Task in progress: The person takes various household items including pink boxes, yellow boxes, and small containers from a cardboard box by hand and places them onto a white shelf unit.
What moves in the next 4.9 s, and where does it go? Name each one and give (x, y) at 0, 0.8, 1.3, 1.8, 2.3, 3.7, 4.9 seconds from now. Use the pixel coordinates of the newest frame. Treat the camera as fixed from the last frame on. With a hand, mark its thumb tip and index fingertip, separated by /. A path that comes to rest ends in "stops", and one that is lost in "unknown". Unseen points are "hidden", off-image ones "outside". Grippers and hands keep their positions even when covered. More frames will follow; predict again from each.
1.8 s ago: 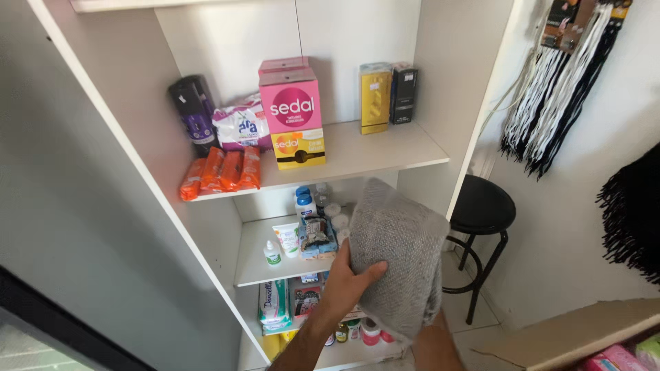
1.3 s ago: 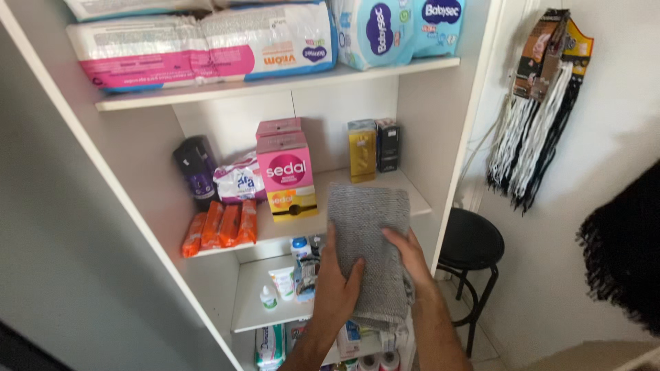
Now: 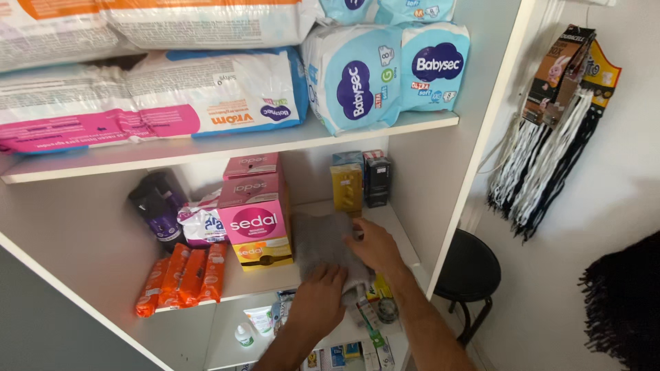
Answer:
grey folded towel: (328, 247) (361, 234) (357, 233) (357, 234) (312, 246) (327, 255) (325, 255)
left hand: (341, 303)/(346, 273) (354, 276)/(353, 251) (350, 262)/(345, 241) (353, 273)/(334, 244) (332, 274)/(323, 261) (280, 236)/(214, 210) (292, 257)/(227, 245)
right hand: (343, 236)/(350, 224) (361, 251)/(377, 233) (361, 241)/(377, 228) (357, 250)/(371, 229) (335, 238)/(329, 226) (341, 249)/(338, 230) (321, 262)/(338, 235)

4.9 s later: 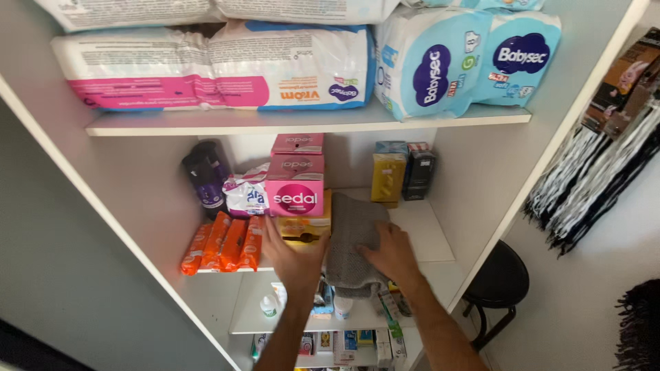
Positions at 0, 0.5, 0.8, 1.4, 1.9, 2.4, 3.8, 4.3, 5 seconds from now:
grey folded towel: (355, 239) (348, 214) (344, 206) (353, 207) stops
white cotton swab tub: (343, 307) (343, 307) (343, 307) (343, 307) (343, 307) (343, 307) (343, 307) (343, 286) (343, 279)
left hand: (329, 235)/(271, 215) (353, 254)/(351, 236) (362, 250)/(356, 234) (316, 228)/(269, 209) (302, 223)/(270, 202) (298, 273)/(263, 244) (335, 318)/(332, 303) (334, 275)/(346, 261) (340, 265)/(349, 258)
right hand: (355, 244)/(373, 221) (365, 219)/(354, 198) (356, 205)/(361, 190) (364, 240)/(370, 222) (353, 237)/(363, 220) (337, 263)/(349, 241) (343, 341)/(354, 318) (330, 309)/(342, 281) (340, 291)/(340, 271)

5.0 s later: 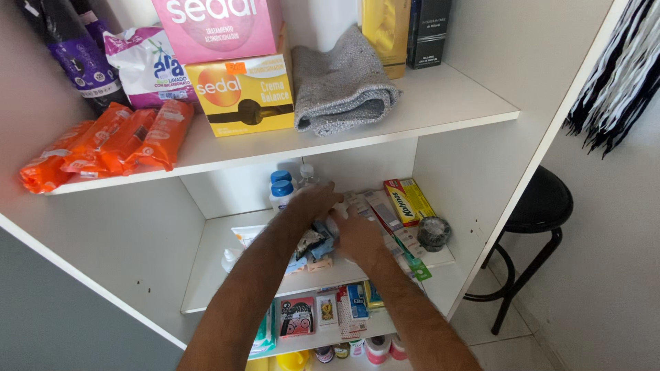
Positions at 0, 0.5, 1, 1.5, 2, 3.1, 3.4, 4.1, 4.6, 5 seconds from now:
white cotton swab tub: (336, 220) (340, 217) (363, 221) (468, 144) (529, 18) (488, 48) (481, 53) (484, 66) (486, 66) (495, 61)
white cotton swab tub: hidden hidden hidden (397, 164) (442, 68) (450, 45) (457, 51) (472, 40) (482, 34) (482, 34)
white cotton swab tub: hidden hidden hidden hidden (438, 36) (445, 10) (448, 17) (466, 14) stops
left hand: (330, 209)/(341, 200) (333, 209)/(349, 192) (350, 216)/(358, 183) (405, 191)/(401, 137) (444, 57)/(436, 31) (446, 84)/(448, 22) (445, 78)/(450, 24) (474, 69)/(460, 24) (468, 51)/(468, 5) (503, 78)/(467, 23)
right hand: (334, 238)/(330, 212) (334, 227)/(340, 204) (356, 232)/(369, 201) (456, 155)/(490, 93) (520, 27)/outside (447, 59)/(465, 18) (466, 44)/outside (475, 75)/(507, 13) (481, 77)/(511, 14) (501, 73)/(539, 4)

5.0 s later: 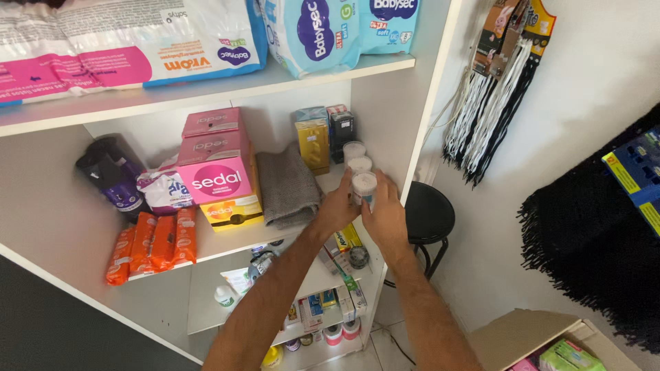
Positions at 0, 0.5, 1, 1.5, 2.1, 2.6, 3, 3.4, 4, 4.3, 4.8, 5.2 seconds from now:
left hand: (364, 204)/(349, 167) (364, 208)/(351, 175) (377, 284)/(378, 258) outside outside outside outside outside outside outside outside outside/(360, 348)
right hand: (364, 199)/(378, 169) (371, 209)/(382, 181) (386, 276)/(392, 251) outside outside outside outside outside outside outside outside outside/(428, 360)

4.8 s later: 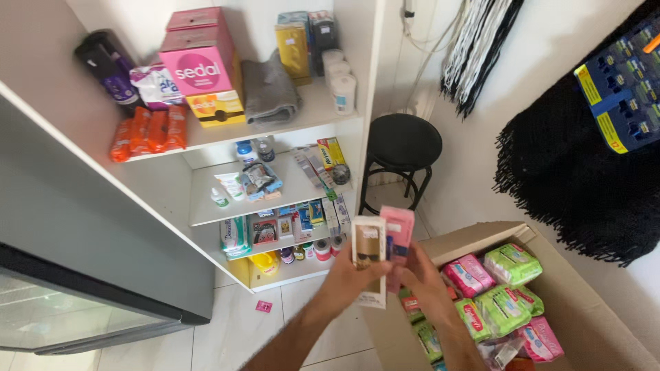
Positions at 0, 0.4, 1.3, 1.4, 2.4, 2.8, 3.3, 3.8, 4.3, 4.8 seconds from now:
white and gold perfume box: (368, 258) (280, 235) (297, 70) (297, 69) (292, 60) (294, 56) (273, 32) stops
pink perfume box with navy band: (396, 242) (361, 232) (326, 155) (326, 154) (331, 151) (332, 149) (321, 113) (307, 73) (308, 64) (311, 62)
left hand: (391, 267)/(381, 240) (305, 223)/(305, 206) (306, 71)/(293, 71) (303, 70)/(296, 65) (308, 75)/(283, 53) (312, 74)/(294, 60) (295, 84)/(302, 77) (309, 86)/(307, 76) (308, 80)/(299, 66) (311, 77)/(297, 67)
right hand: (393, 265)/(394, 240) (356, 253)/(366, 228) (328, 171)/(336, 147) (328, 170)/(335, 147) (330, 161)/(340, 143) (332, 160)/(340, 142) (320, 129)/(325, 106) (308, 108)/(313, 80) (305, 104)/(303, 82) (305, 101)/(307, 83)

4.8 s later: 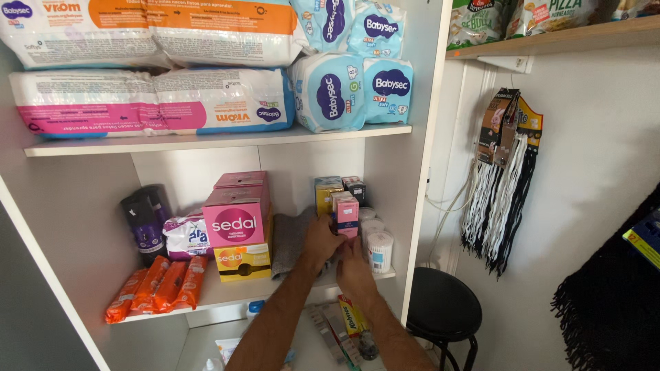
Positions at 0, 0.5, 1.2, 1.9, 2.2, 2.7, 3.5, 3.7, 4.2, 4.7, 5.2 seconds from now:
left hand: (348, 237)/(334, 227) (348, 236)/(333, 227) (353, 228)/(310, 202) (349, 238)/(339, 225) (345, 235)/(337, 226) (352, 243)/(340, 226) outside outside outside outside outside
right hand: (339, 260)/(341, 241) (338, 261)/(341, 240) (338, 265)/(336, 246) (341, 263)/(339, 242) (340, 261)/(339, 241) (344, 265)/(342, 248) outside outside outside outside outside

